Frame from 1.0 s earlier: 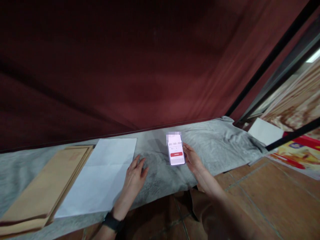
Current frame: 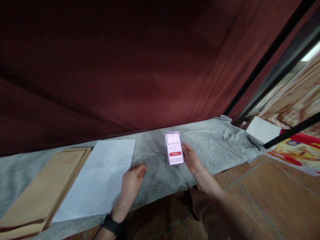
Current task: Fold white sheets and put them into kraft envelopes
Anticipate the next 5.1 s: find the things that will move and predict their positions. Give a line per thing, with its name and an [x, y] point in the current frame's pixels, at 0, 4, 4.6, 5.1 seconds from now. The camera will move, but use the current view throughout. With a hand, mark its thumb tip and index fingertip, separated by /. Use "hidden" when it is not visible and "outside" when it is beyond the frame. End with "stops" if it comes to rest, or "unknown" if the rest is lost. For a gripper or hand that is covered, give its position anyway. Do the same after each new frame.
smartphone in lilac case: [174, 148] [209, 143] stops
white paper sheet: [100, 175] hidden [150, 160] [159, 164]
right hand: [180, 146]/[178, 145] [182, 142]/[179, 141] [162, 157]/[160, 155] [171, 151]/[169, 151]

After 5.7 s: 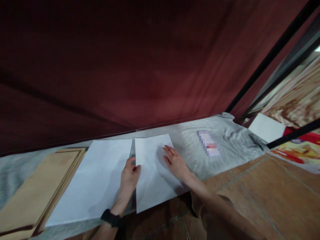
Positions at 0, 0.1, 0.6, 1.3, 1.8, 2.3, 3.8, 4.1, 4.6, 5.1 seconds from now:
left hand: [140, 166]/[137, 159] [139, 166]/[136, 158] [153, 167]/[152, 156] [156, 162]/[156, 150] [153, 159]/[150, 149] [179, 183]/[184, 172] [134, 189]/[147, 173] [137, 205]/[148, 177] [134, 199]/[146, 178] [137, 181]/[150, 172]
right hand: [165, 157]/[162, 148] [159, 165]/[156, 154] [156, 171]/[153, 160] [166, 160]/[164, 150] [164, 157]/[164, 148] [161, 176]/[157, 164] [186, 190]/[173, 171] [185, 182]/[172, 169] [186, 174]/[172, 172] [184, 171]/[172, 166]

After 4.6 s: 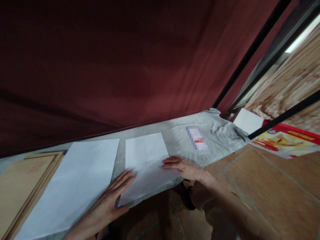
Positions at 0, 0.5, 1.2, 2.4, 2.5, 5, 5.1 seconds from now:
white paper sheet: [148, 166] [148, 167] [146, 155] [147, 152] stops
left hand: [121, 201]/[134, 178] [124, 182]/[138, 172] [129, 174]/[132, 171] [129, 169]/[132, 158] [131, 169]/[136, 157] unknown
right hand: [175, 170]/[161, 169] [173, 167]/[161, 164] [168, 159]/[166, 162] [167, 153]/[166, 146] [167, 154]/[165, 146] [131, 201]/[132, 204] [133, 203]/[138, 206]

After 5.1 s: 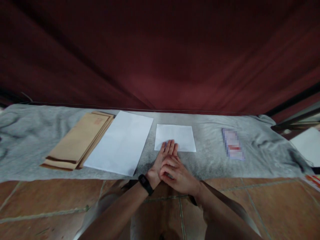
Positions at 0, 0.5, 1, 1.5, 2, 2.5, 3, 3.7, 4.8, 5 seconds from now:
white paper sheet: [175, 138] [175, 138] [175, 138] [175, 138] [175, 138] [175, 138] [175, 137] [172, 145] stops
left hand: [173, 156]/[180, 145] [172, 158]/[179, 146] [173, 156]/[177, 147] [176, 156]/[178, 146] [173, 156]/[178, 148] [173, 155]/[175, 146] [163, 144]/[161, 136] [156, 153]/[157, 140] [170, 157]/[171, 146] [173, 157]/[176, 146]
right hand: [161, 176]/[163, 180] [157, 177]/[156, 174] [162, 173]/[166, 174] [164, 204]/[164, 201] [164, 178]/[161, 180] [186, 156]/[184, 156] [170, 152]/[170, 140] [167, 149]/[168, 137] [189, 143]/[193, 133] [173, 146]/[174, 135]

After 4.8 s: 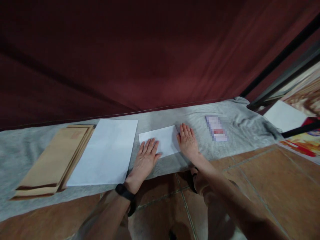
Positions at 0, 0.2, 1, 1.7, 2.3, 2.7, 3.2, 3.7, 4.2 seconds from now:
left hand: [160, 154]/[160, 143] [163, 154]/[165, 143] [157, 150]/[153, 140] [156, 155]/[155, 144] [154, 157]/[158, 150] [159, 153]/[160, 144] [159, 150]/[158, 139] [154, 150]/[151, 139] [151, 150]/[147, 140]
right hand: [177, 137]/[179, 127] [161, 143]/[161, 132] [172, 138]/[174, 128] [173, 138]/[175, 129] [166, 143]/[166, 133] [168, 141]/[168, 132] [170, 141]/[170, 132] [169, 140]/[168, 130] [166, 144]/[165, 133]

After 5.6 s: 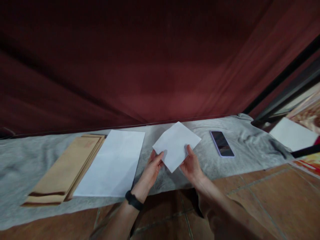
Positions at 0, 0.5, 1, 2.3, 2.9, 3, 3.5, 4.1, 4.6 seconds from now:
white paper sheet: [176, 145] [168, 155] stops
right hand: [189, 146]/[176, 142] [191, 148]/[192, 141] [165, 160]/[165, 150] [181, 150]/[183, 142] [172, 152]/[172, 143] [173, 152]/[173, 143] [181, 150]/[181, 141] [176, 153]/[176, 144] [183, 150]/[184, 145]

